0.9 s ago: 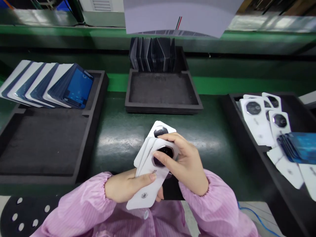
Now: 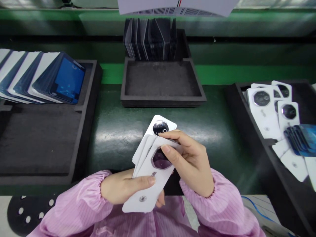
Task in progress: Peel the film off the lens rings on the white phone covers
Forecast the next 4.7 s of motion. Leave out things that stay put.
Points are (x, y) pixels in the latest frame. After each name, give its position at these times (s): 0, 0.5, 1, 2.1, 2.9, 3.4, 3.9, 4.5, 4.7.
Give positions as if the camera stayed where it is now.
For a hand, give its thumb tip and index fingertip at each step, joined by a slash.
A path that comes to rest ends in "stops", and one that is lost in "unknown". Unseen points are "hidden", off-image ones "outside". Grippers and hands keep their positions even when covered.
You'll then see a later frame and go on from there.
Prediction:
stack of white phone covers: (150, 170) (149, 171) (150, 173) (147, 174) (150, 176) (145, 173) (145, 171) (143, 171) (138, 169)
clear lens film: hidden hidden hidden hidden hidden hidden hidden (161, 162) (179, 153)
left hand: (158, 176)/(167, 206) (158, 175)/(167, 209) (159, 177)/(168, 215) (155, 176)/(170, 200) (155, 180)/(173, 181) (150, 172)/(164, 198) (139, 159)/(166, 173) (133, 171)/(163, 162) (120, 154)/(164, 167)
right hand: (165, 145)/(160, 138) (165, 145)/(160, 137) (162, 144)/(160, 140) (176, 147)/(181, 135) (195, 128)/(185, 128) (157, 184)/(159, 175) (144, 187)/(162, 165) (158, 169)/(158, 153) (176, 161)/(181, 148)

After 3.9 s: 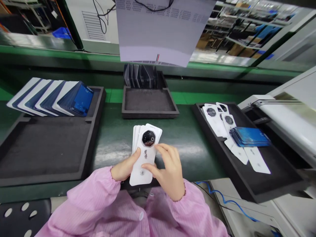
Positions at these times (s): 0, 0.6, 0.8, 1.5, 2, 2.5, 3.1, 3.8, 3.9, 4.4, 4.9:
stack of white phone covers: (144, 155) (143, 155) (140, 152) (137, 151) (137, 151) (137, 151) (139, 152) (139, 151) (139, 151) (139, 151) (133, 150)
clear lens film: hidden (153, 148) (164, 142) (158, 118) (158, 114) (161, 127) (145, 128) (141, 131) (141, 131) hidden hidden
left hand: (140, 146)/(158, 159) (137, 150)/(155, 150) (128, 142)/(156, 152) (127, 139)/(151, 146) (127, 139)/(150, 146) (127, 139)/(151, 145) (130, 140)/(154, 149) (130, 139)/(152, 145) (130, 139)/(152, 145) (131, 141)/(154, 159) (128, 142)/(148, 141)
right hand: (144, 164)/(154, 147) (152, 153)/(152, 142) (163, 147)/(165, 139) (166, 118)/(161, 118) (169, 114)/(165, 114) (164, 119)/(163, 118) (150, 123)/(150, 125) (144, 124)/(146, 126) (144, 124)/(146, 126) (139, 141)/(139, 120) (182, 101)/(177, 103)

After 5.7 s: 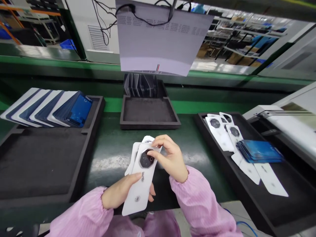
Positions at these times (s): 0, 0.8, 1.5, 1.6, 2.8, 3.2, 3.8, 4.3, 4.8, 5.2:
clear lens film: hidden (138, 161) (135, 173) (134, 173) (137, 164) hidden hidden hidden hidden hidden
left hand: (139, 171)/(153, 188) (136, 170)/(154, 190) (135, 193)/(147, 188) (135, 192)/(147, 188) (133, 195)/(155, 186) (139, 195)/(158, 196) (138, 197)/(159, 195) (139, 198)/(161, 196) (140, 199)/(158, 191) (144, 197)/(158, 190)
right hand: (148, 151)/(151, 148) (147, 170)/(142, 170) (149, 183)/(145, 189) (150, 183)/(146, 189) (151, 181)/(142, 181) (143, 163)/(149, 141) (147, 158)/(151, 141) (147, 160)/(155, 142) (147, 161)/(155, 145) (152, 160)/(158, 151)

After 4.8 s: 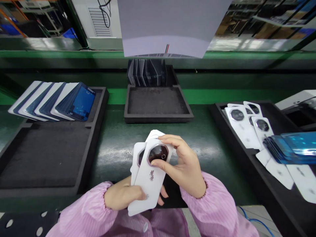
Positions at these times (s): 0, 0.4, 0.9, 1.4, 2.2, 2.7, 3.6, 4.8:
left hand: (145, 200)/(165, 192) (148, 198)/(164, 191) (146, 196)/(164, 189) (148, 193)/(164, 186) (148, 195)/(163, 189) (149, 194)/(162, 187) (150, 194)/(164, 187) (146, 169)/(161, 189)
right hand: (152, 160)/(161, 143) (157, 159)/(165, 150) (160, 152)/(158, 149) (162, 153)/(157, 148) (163, 154)/(156, 150) (162, 153)/(156, 151) (165, 152)/(160, 151) (163, 143)/(161, 138)

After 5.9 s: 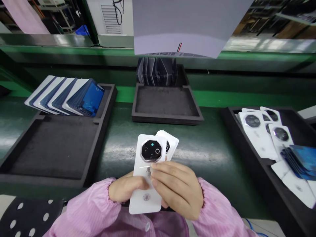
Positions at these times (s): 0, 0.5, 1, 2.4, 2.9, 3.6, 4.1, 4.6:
stack of white phone covers: (149, 172) (149, 171) (149, 172) (158, 177) (164, 176) (162, 188) (68, 113) (81, 95)
left hand: (145, 187)/(151, 190) (145, 188)/(148, 185) (144, 190)/(156, 193) (156, 183)/(141, 152) (149, 168)/(147, 149) (142, 186)/(146, 172) (74, 124)/(74, 118) (92, 109)/(88, 105)
right hand: (162, 186)/(152, 184) (161, 190)/(152, 188) (165, 185)/(153, 184) (165, 164)/(169, 149) (167, 177)/(176, 150) (166, 186)/(174, 167) (98, 113)/(87, 86) (87, 90)/(90, 86)

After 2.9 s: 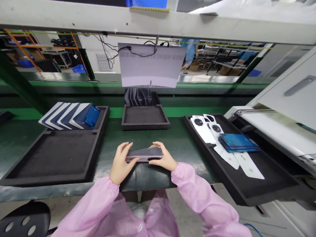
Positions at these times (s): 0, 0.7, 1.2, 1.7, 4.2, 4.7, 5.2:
stack of white phone covers: (144, 155) (144, 158) (99, 121) (96, 116) (102, 108) stops
left hand: (136, 157)/(134, 143) (131, 165)/(134, 157) (87, 130)/(86, 127) (95, 124)/(92, 122) unknown
right hand: (149, 162)/(153, 143) (147, 164)/(152, 152) (102, 123)/(96, 108) (92, 112)/(93, 109) (168, 152)/(166, 140) unknown

